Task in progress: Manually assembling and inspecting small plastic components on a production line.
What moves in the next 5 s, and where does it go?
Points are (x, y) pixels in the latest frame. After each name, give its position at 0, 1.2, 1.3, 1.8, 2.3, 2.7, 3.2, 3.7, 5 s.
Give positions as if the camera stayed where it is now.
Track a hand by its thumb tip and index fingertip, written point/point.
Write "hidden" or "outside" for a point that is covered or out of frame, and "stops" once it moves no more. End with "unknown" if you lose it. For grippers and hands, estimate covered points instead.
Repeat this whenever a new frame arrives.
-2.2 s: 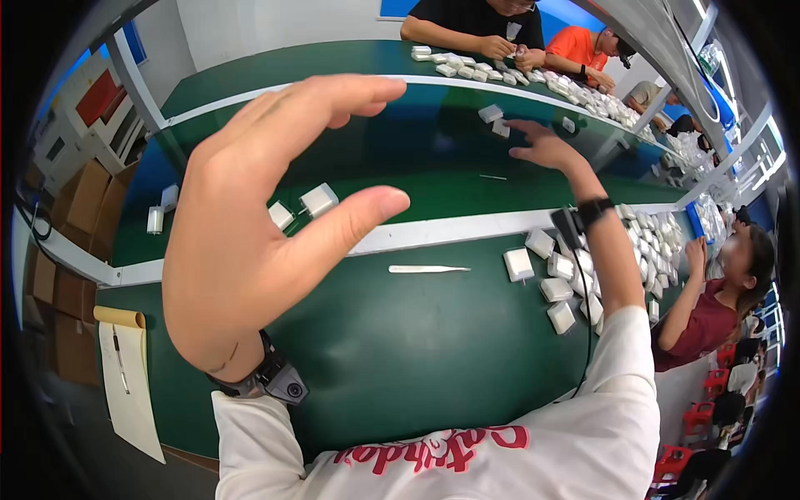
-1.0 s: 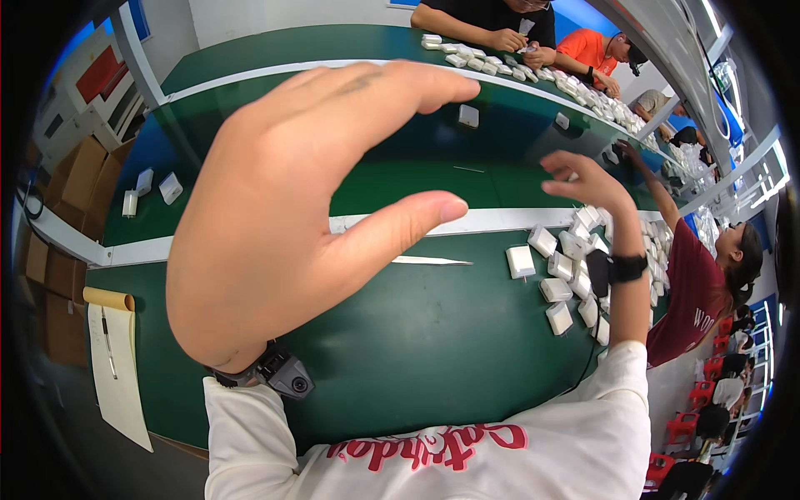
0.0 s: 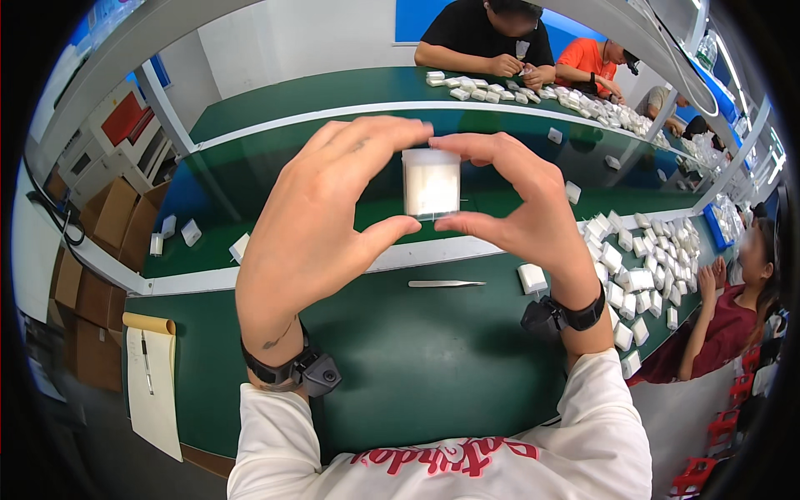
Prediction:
clear plastic cartridge with white filling: (431, 184) (460, 186) (462, 187) (433, 169) (396, 130) stops
clear plastic cartridge with white filling: (572, 192) (572, 192) (572, 192) (572, 192) (501, 156) (457, 187) (465, 191) (409, 201) (409, 201)
clear plastic cartridge with white filling: (555, 135) (555, 135) (555, 135) (555, 135) (555, 135) (555, 135) (555, 135) (555, 135) (436, 103)
left hand: (402, 226)/(420, 138) (434, 231)/(434, 137) (432, 236)/(434, 141) (398, 197)/(393, 102) (401, 203)/(406, 115) (415, 227)/(434, 138) (437, 216)/(433, 146) (391, 157)/(378, 73) (384, 174)/(388, 97)
right hand: (445, 219)/(443, 144) (438, 251)/(467, 144) (441, 253)/(469, 146) (455, 184)/(465, 135) (500, 181)/(498, 139) (455, 220)/(466, 110) (490, 135)/(438, 171) (440, 169)/(455, 131) (440, 128)/(445, 81)

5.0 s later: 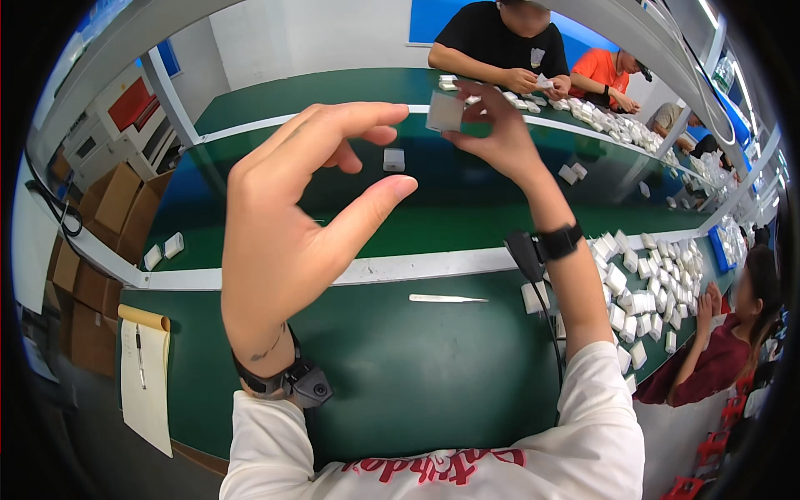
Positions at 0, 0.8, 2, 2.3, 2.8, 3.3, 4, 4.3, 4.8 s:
clear plastic cartridge with white filling: (445, 111) (456, 184) (486, 200) (485, 200) (467, 202) (473, 215) (423, 175) (389, 155) (389, 155)
clear plastic cartridge with white filling: (568, 175) (568, 175) (568, 175) (568, 175) (568, 175) (568, 175) (568, 175) (568, 175) (468, 166)
left hand: (385, 193)/(393, 107) (410, 220)/(433, 129) (433, 236)/(441, 132) (455, 261)/(468, 130) (430, 236)/(427, 146) (424, 251)/(440, 156) (398, 237)/(406, 105) (395, 224)/(385, 84) (389, 223)/(386, 101)
right hand: (448, 136)/(455, 87) (450, 214)/(478, 128) (455, 245)/(511, 158) (495, 174)/(466, 175) (441, 251)/(467, 140) (449, 252)/(478, 156) (417, 213)/(433, 145) (437, 188)/(448, 154) (467, 173)/(485, 161)

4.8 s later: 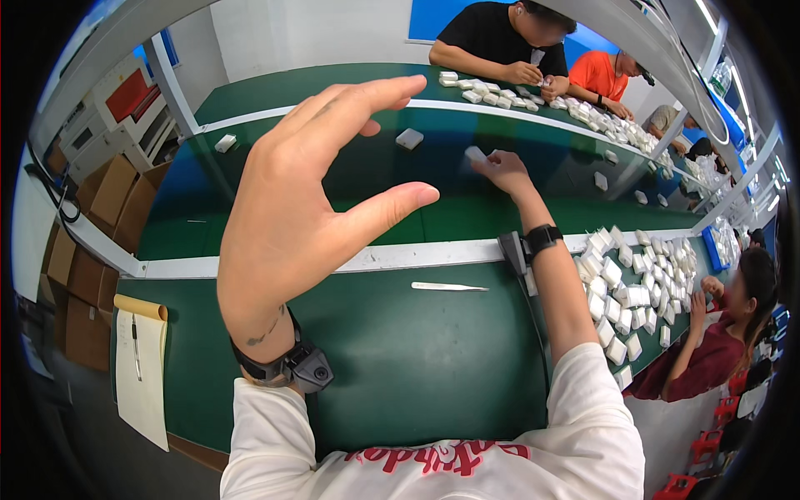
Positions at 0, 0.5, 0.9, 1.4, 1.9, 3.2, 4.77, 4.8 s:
metal tweezers: (449, 286) (449, 286) (449, 286) (449, 286) (440, 288) (479, 142) (469, 253) (460, 261)
clear plastic cartridge with white filling: (476, 156) (521, 126) (511, 151) (431, 212) (431, 134) (422, 105) (412, 142) (407, 145)
left hand: (411, 198)/(416, 86) (419, 196)/(428, 96) (445, 200)/(453, 91) (396, 163)/(403, 101) (387, 108)/(376, 78) (382, 89)/(359, 58) (405, 144)/(406, 115) (409, 146)/(409, 120)
right hand: (469, 168)/(487, 157) (540, 122)/(451, 130) (521, 138)/(430, 151) (423, 274)/(429, 233) (437, 288)/(436, 278) (531, 154)/(533, 142) (473, 250)/(471, 248) (470, 261)/(468, 258)

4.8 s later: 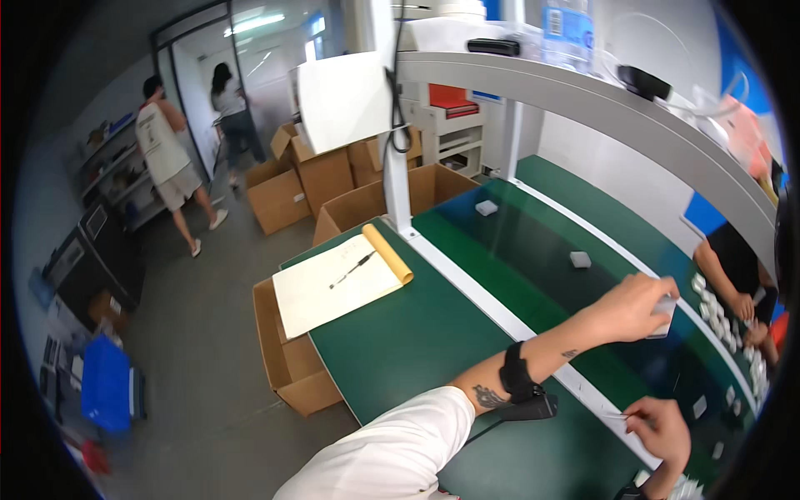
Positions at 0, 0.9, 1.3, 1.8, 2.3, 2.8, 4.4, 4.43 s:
metal tweezers: (625, 416) (572, 411) stops
clear plastic cartridge with white filling: (661, 316) (555, 270) stops
clear plastic cartridge with white filling: hidden (604, 296) (631, 289) (682, 348) (690, 350) (691, 354) (689, 344) (686, 349)
left hand: (659, 317)/(669, 299) (644, 262)/(645, 233) (644, 259)/(654, 232) (650, 359)/(695, 318) (665, 368)/(695, 317) (664, 371)/(699, 323) (658, 356)/(703, 316) (658, 356)/(704, 316)
right hand: (629, 421)/(628, 419) (603, 299)/(623, 299) (619, 306)/(644, 278) (667, 370)/(702, 335) (679, 365)/(706, 330) (664, 377)/(708, 330) (717, 337)/(691, 330) (716, 336)/(687, 331)

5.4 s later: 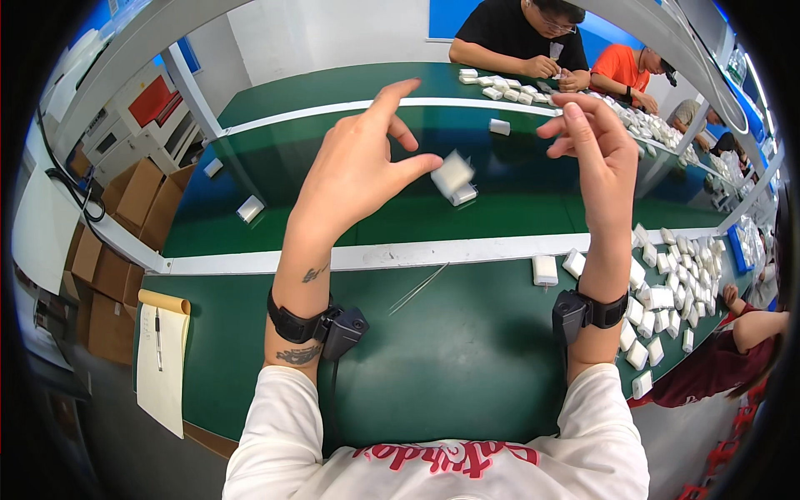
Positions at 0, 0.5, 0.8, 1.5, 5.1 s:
clear plastic cartridge with white filling: (451, 175) (235, 274) stops
clear plastic cartridge with white filling: (500, 126) (500, 126) (475, 128) (486, 147) (424, 178)
left hand: (430, 163)/(416, 89) (428, 152)/(429, 101) (418, 152)/(412, 123) (448, 196)/(451, 103) unknown
right hand: (562, 104)/(549, 99) (497, 134)/(498, 117) (472, 133)/(466, 123) (542, 133)/(465, 84) unknown

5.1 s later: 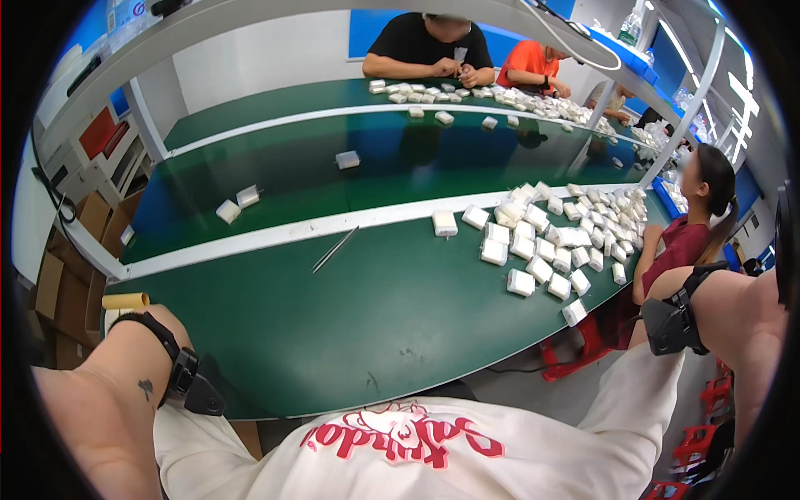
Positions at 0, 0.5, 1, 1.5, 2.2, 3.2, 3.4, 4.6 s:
clear plastic cartridge with white filling: (416, 112) (416, 112) (416, 112) (416, 112) (416, 112) (390, 127) (381, 133) (320, 231)
clear plastic cartridge with white filling: (444, 117) (444, 117) (444, 117) (444, 117) (444, 117) (402, 137) (393, 149) (454, 247)

